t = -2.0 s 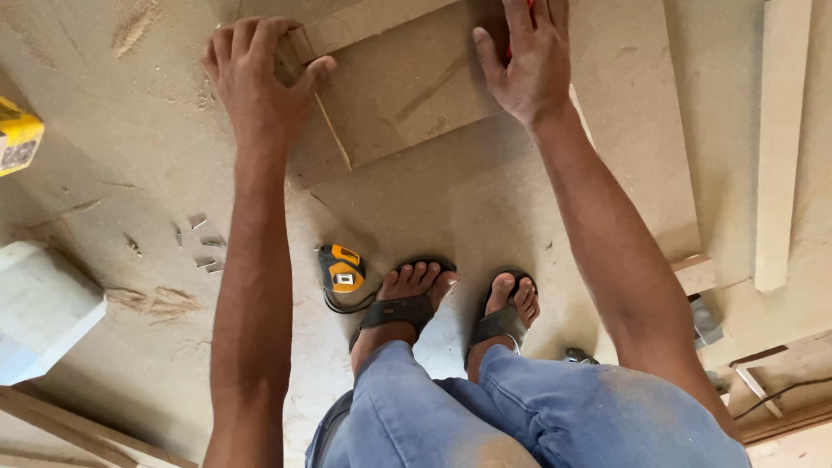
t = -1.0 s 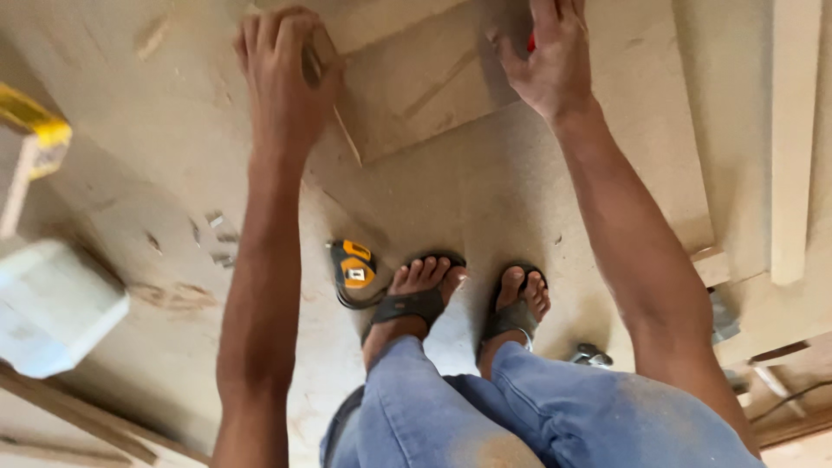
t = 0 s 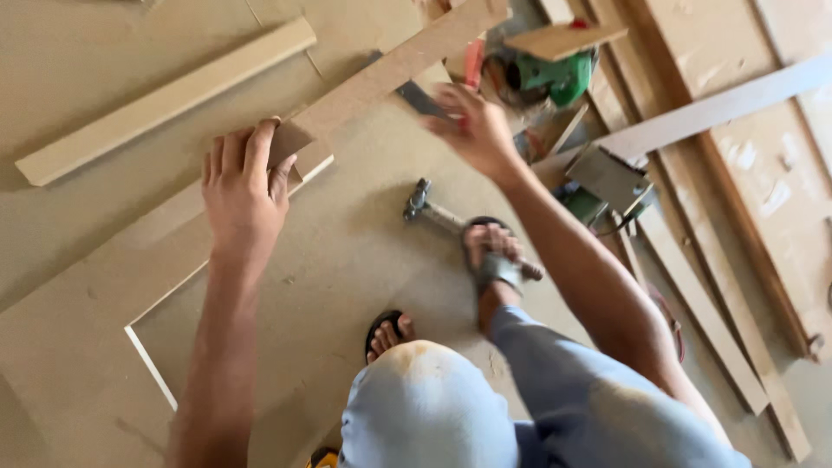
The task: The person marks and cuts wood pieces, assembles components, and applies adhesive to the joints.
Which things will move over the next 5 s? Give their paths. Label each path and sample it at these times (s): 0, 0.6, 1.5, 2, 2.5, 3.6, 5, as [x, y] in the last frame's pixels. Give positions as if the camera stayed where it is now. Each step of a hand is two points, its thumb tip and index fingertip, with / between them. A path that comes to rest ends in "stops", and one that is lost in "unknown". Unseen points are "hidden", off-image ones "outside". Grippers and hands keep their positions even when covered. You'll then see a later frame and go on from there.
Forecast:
thin MDF strip: [377, 78] [333, 31] [357, 60] [359, 61] [363, 54] [358, 60] [343, 66]
red pencil: [472, 72] [472, 89] [490, 66] [431, 121] [428, 128] stops
black metal try square: [413, 94] [401, 82] [439, 32] [431, 50] [431, 46] [439, 40] [439, 34]
green circular saw with wooden base plate: [559, 58] [559, 58] [559, 58] [559, 58] [559, 58] outside outside
left hand: [292, 158]/[270, 120] [334, 57]/[330, 18] [395, 70]/[358, 5] [412, 57]/[380, 17] [416, 49]/[383, 10] stops
right hand: [423, 126]/[438, 90] [442, 132]/[454, 101] [457, 73]/[472, 69] [433, 136]/[431, 107] [584, 95]/[567, 101] outside outside

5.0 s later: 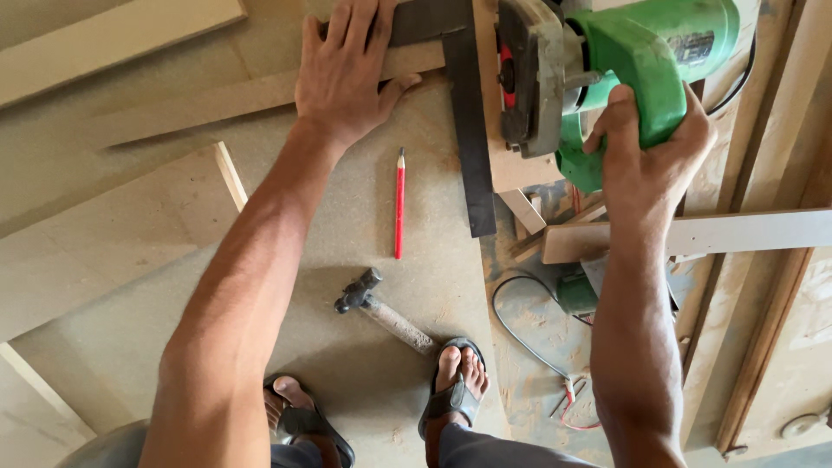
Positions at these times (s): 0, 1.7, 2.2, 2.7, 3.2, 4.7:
thin MDF strip: [286, 88] [318, 84] [293, 87] [248, 103] [29, 366] outside
red pencil: [399, 204] [399, 204] [359, 197] [478, 145] [466, 173] outside
black metal try square: [463, 72] [467, 100] [467, 100] [456, 79] [411, 130] hidden
green circular saw with wooden base plate: [598, 78] [673, 115] [664, 111] [664, 111] [664, 111] hidden
left hand: [419, 82]/outside [400, 85]/[369, 3] [297, 102]/[276, 72] [275, 112]/[259, 69] [24, 418]/outside outside
right hand: [619, 90]/[611, 102] [699, 153]/[691, 144] [378, 225]/[378, 177] [446, 179]/[481, 160] [428, 193]/[491, 168] outside

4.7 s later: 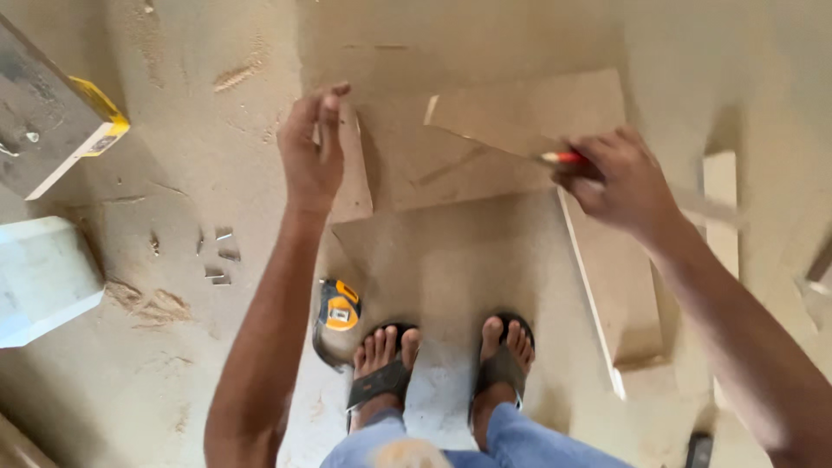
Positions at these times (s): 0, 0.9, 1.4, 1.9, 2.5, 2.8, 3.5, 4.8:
thin MDF strip: [546, 152] [509, 81] [518, 85] [522, 89] [521, 92] stops
red pencil: [572, 159] [496, 99] [485, 103] [486, 101] [636, 53] [641, 68] stops
left hand: [327, 97]/[341, 88] [379, 114]/[359, 94] [380, 117]/[361, 101] [378, 111]/[361, 103] stops
right hand: [556, 182]/[561, 155] [486, 118]/[464, 80] [476, 118]/[461, 88] [470, 121]/[462, 89] [613, 67]/[612, 54] [620, 83]/[627, 74] stops

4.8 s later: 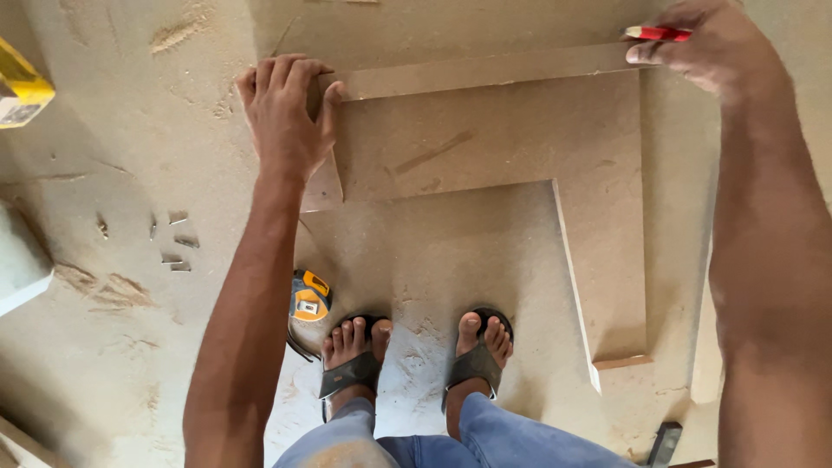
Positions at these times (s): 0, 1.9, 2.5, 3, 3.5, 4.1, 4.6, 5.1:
thin MDF strip: [507, 68] [519, 65] [506, 63] [499, 62] [518, 59] [552, 56] [537, 61] [526, 68]
red pencil: [660, 34] hidden hidden [680, 74] [622, 203] [629, 203] [632, 206] [633, 209]
left hand: [337, 86]/[321, 71] [337, 82]/[327, 72] [454, 113]/[453, 56] [443, 103]/[431, 52] [446, 104]/[438, 49] [645, 46]/[662, 3] [645, 49]/[648, 22] [637, 46]/[632, 26]

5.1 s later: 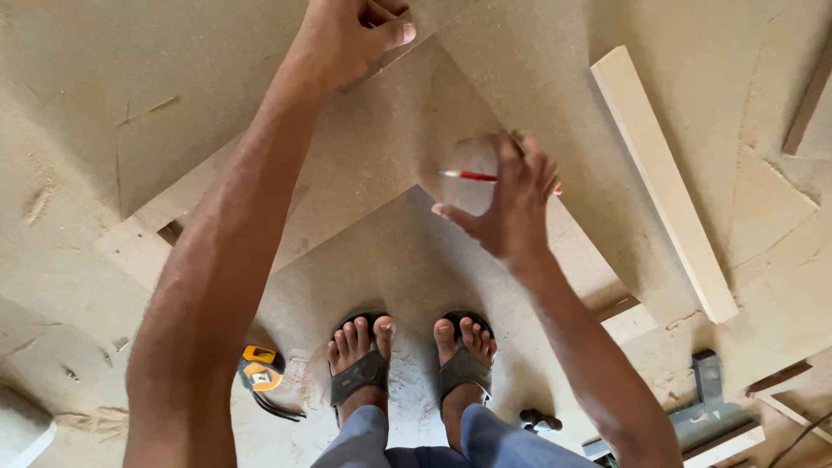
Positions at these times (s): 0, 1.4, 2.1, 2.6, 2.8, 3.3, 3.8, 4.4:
thin MDF strip: [318, 97] [313, 90] [317, 87] [316, 92] [315, 92] [322, 93] [330, 95] [332, 112]
red pencil: [497, 179] [470, 37] [482, 37] [492, 19] [490, 16] [497, 23] [486, 71] [595, 122]
left hand: [409, 28]/[398, 10] [404, 41]/[396, 31] [402, 42]/[396, 27] [406, 44]/[398, 30] [405, 45]/[396, 30] [410, 49]/[403, 30] [415, 50]/[406, 31] [392, 67]/outside
right hand: [450, 206]/[501, 132] [469, 35]/[468, 38] [478, 31]/[475, 37] [470, 35]/[452, 20] [472, 39]/[456, 25] [482, 41]/[467, 37] [496, 60]/[488, 58] [608, 116]/[598, 128]

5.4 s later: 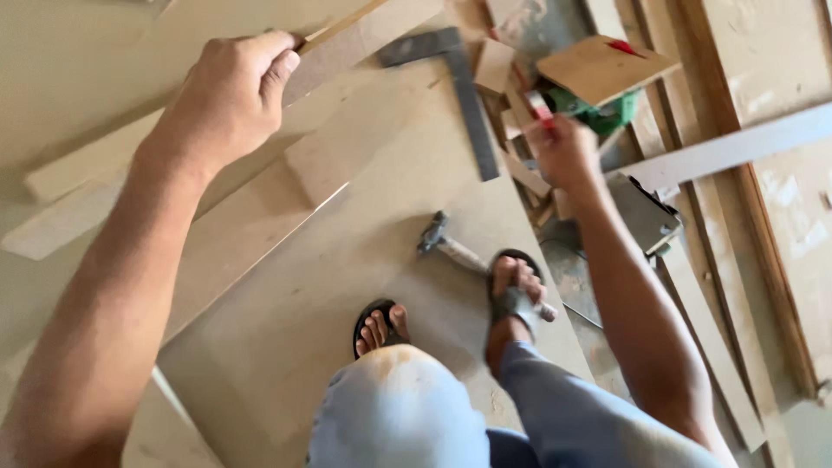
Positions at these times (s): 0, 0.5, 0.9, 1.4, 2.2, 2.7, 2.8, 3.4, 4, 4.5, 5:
thin MDF strip: [293, 85] [400, 64] [424, 95] [437, 92] [445, 72] [447, 69] stops
red pencil: [543, 114] [512, 117] outside [630, 87] [533, 142] [528, 133] [529, 132] [540, 119] [481, 170] stops
black metal try square: [462, 78] [490, 81] outside [577, 23] [486, 53] [489, 56] [490, 55] [486, 64] [487, 70] [491, 67] [493, 61]
left hand: [293, 55]/[294, 51] [467, 34]/[465, 32] [483, 79]/[459, 57] [468, 90]/[444, 33] [463, 78]/[435, 17] [462, 78]/[438, 20] [462, 77]/[438, 20] [460, 78]/[441, 24] [461, 75]/[439, 27] [470, 79]/[478, 43] [465, 64]/[480, 45]
right hand: [525, 134]/[541, 135] [501, 117]/[518, 107] outside [580, 86]/[582, 96] [515, 127]/[515, 135] [517, 127]/[522, 133] [518, 125]/[523, 132] [536, 122]/[535, 117] [535, 133]/[536, 115] [592, 122]/[594, 113] [579, 117]/[575, 111]

